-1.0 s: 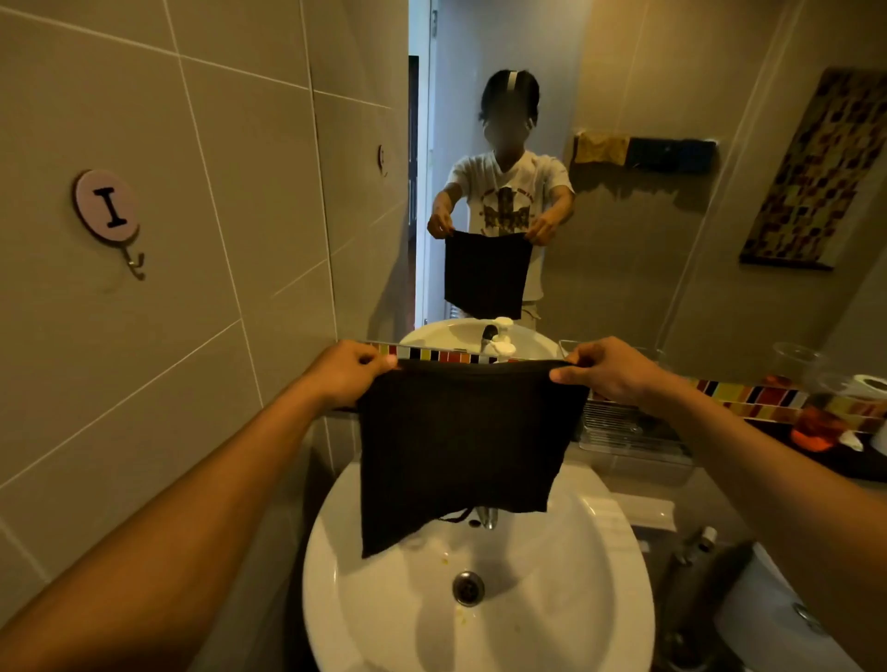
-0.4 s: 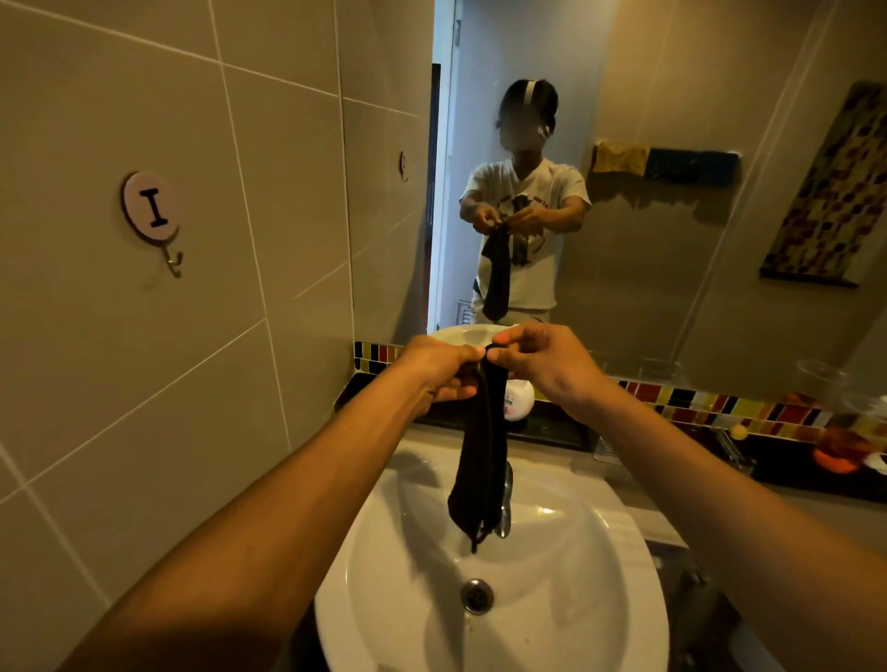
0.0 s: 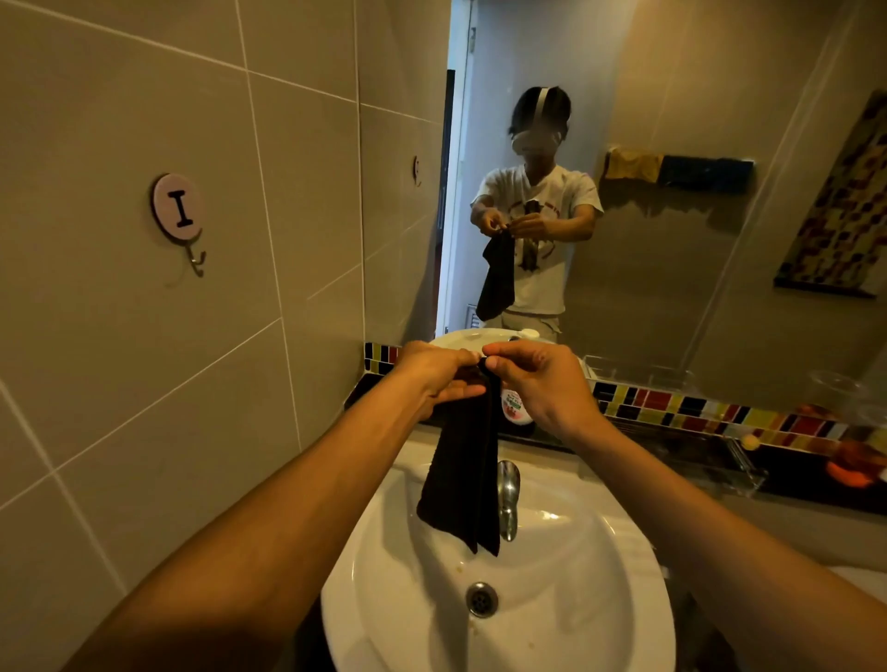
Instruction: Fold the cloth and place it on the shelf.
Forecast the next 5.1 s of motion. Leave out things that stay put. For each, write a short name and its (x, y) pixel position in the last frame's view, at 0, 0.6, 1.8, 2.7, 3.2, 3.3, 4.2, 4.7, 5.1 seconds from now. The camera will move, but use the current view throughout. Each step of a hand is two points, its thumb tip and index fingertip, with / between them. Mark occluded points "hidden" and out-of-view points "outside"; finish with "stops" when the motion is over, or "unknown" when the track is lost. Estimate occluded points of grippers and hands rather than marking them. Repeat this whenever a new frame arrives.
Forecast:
black cloth: (466, 464) (501, 456) (565, 412) (539, 481) (505, 496) (537, 492) (590, 461) (666, 442) (686, 393)
left hand: (480, 355)/(466, 353) (485, 362)/(485, 362) (516, 382)/(518, 372) (547, 435)/(549, 419) (506, 435)/(500, 436) (500, 433)/(496, 437) (565, 418)/(566, 414) (632, 403)/(631, 397) (650, 366)/(649, 366)
right hand: (492, 357)/(483, 343) (515, 368)/(502, 350) (599, 323)/(580, 310) (585, 423)/(563, 431) (563, 462)/(564, 437) (574, 454)/(571, 435) (637, 451)/(630, 444) (716, 419)/(709, 422) (726, 378)/(726, 384)

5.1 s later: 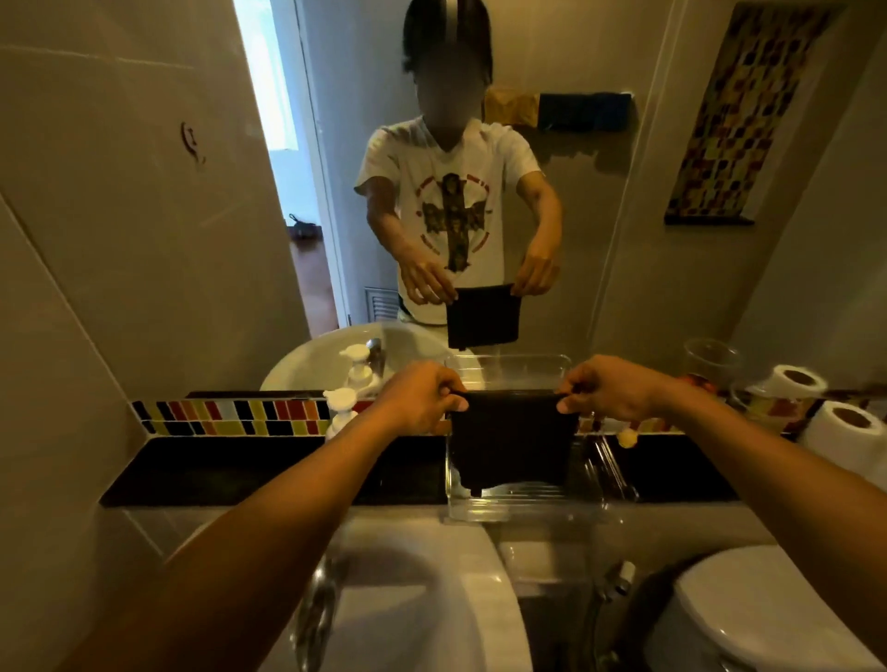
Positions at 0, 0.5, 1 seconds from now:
black cloth: (510, 438) (508, 427) (497, 463)
left hand: (467, 402)/(468, 399) (467, 392)/(468, 389) (466, 445)/(459, 450)
right hand: (561, 406)/(563, 412) (546, 393)/(552, 397) (542, 460)/(531, 464)

